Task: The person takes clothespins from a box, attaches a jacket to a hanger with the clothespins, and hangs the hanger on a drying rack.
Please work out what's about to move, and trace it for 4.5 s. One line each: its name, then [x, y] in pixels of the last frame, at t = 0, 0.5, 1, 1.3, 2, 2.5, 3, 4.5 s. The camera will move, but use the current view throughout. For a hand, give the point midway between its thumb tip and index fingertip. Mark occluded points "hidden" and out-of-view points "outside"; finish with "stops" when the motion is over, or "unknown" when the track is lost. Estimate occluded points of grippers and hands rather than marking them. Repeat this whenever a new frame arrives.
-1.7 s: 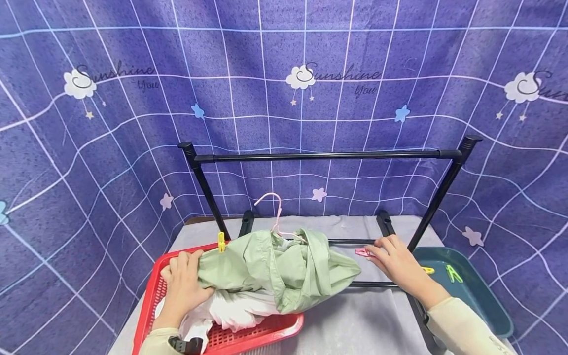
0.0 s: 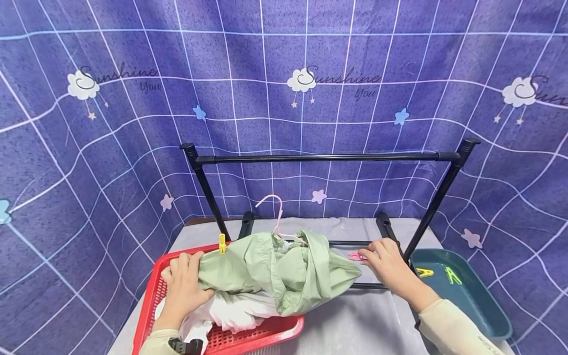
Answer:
pink clothespin: [356, 257] [352, 257] [348, 258] [345, 258] [340, 257] stops
right hand: [354, 257] [351, 257] [346, 258] [343, 258] [337, 258] [335, 258] [332, 257] [338, 259]

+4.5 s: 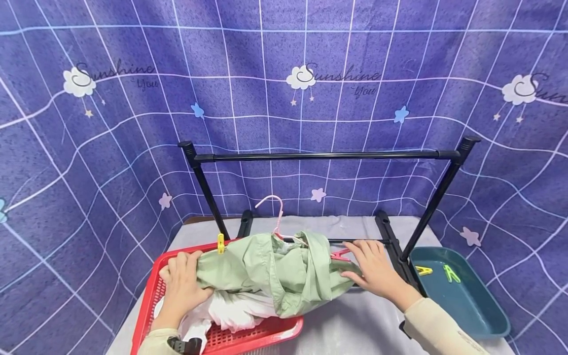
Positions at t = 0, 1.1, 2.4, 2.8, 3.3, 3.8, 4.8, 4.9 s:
right hand: [337, 258] [345, 273] [339, 271] [339, 270] stops

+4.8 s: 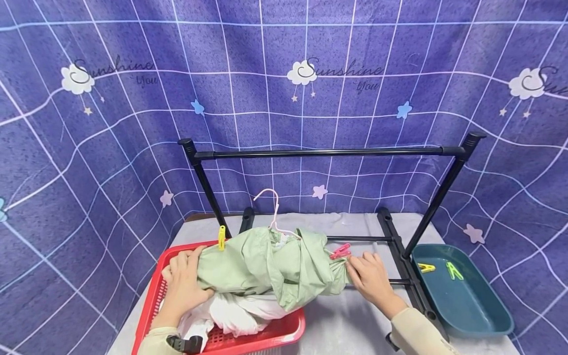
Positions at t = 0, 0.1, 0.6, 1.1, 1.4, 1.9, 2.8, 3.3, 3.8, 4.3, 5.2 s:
left hand: [202, 268] [202, 267] [201, 266] [201, 265] [201, 265] [201, 265] [202, 264] [202, 264] [203, 267] [206, 271] [225, 302]

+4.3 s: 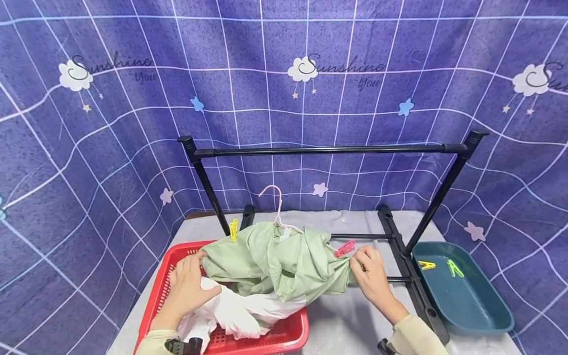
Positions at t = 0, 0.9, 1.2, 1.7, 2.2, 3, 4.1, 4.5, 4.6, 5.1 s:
left hand: [206, 269] [226, 300] [224, 306] [222, 309] [221, 313] [218, 315] [216, 309] [220, 302] stops

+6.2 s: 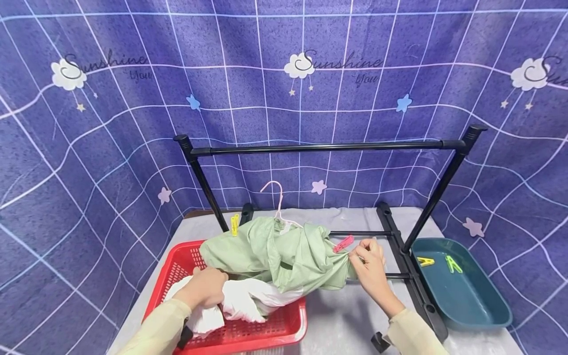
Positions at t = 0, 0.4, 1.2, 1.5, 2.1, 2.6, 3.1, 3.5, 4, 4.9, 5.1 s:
green and white jacket on a pink hanger with a yellow clothespin: [271, 263] [271, 261] [271, 258] [271, 258] [274, 255] [276, 254] [279, 252] [282, 251] [284, 251] [295, 242] [298, 240]
pink clothespin: [343, 244] [345, 244] [345, 245] [346, 246] [351, 245] [355, 243] [358, 242] [360, 240] [363, 239] [378, 240] [383, 239]
left hand: [213, 292] [207, 281] [204, 260] [204, 259] [203, 261] [203, 260] [202, 261] [203, 261] [205, 261] [208, 256] [210, 251]
right hand: [345, 259] [346, 260] [346, 261] [347, 261] [351, 263] [355, 260] [360, 257] [361, 256] [363, 254] [379, 255] [384, 253]

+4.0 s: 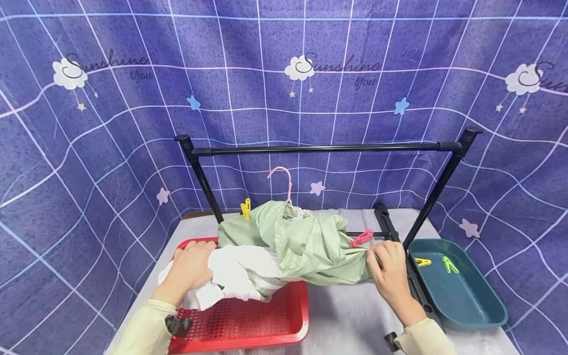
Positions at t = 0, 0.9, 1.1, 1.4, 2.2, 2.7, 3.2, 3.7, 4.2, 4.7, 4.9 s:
green and white jacket on a pink hanger with a yellow clothespin: [284, 250] [295, 242] [298, 239] [303, 236] [320, 230] [333, 227] [342, 225] [356, 226] [362, 229] [366, 235] [368, 236]
pink clothespin: [362, 239] [378, 240] [382, 238] [387, 236] [407, 233] [419, 234] [430, 234] [446, 238] stops
left hand: [205, 261] [208, 255] [210, 251] [211, 247] [224, 237] [236, 233] [245, 231] [259, 232] [278, 233] [302, 237] [312, 240]
right hand: [363, 254] [379, 254] [383, 253] [388, 249] [407, 246] [421, 248] [431, 248] [447, 253] [449, 255] stops

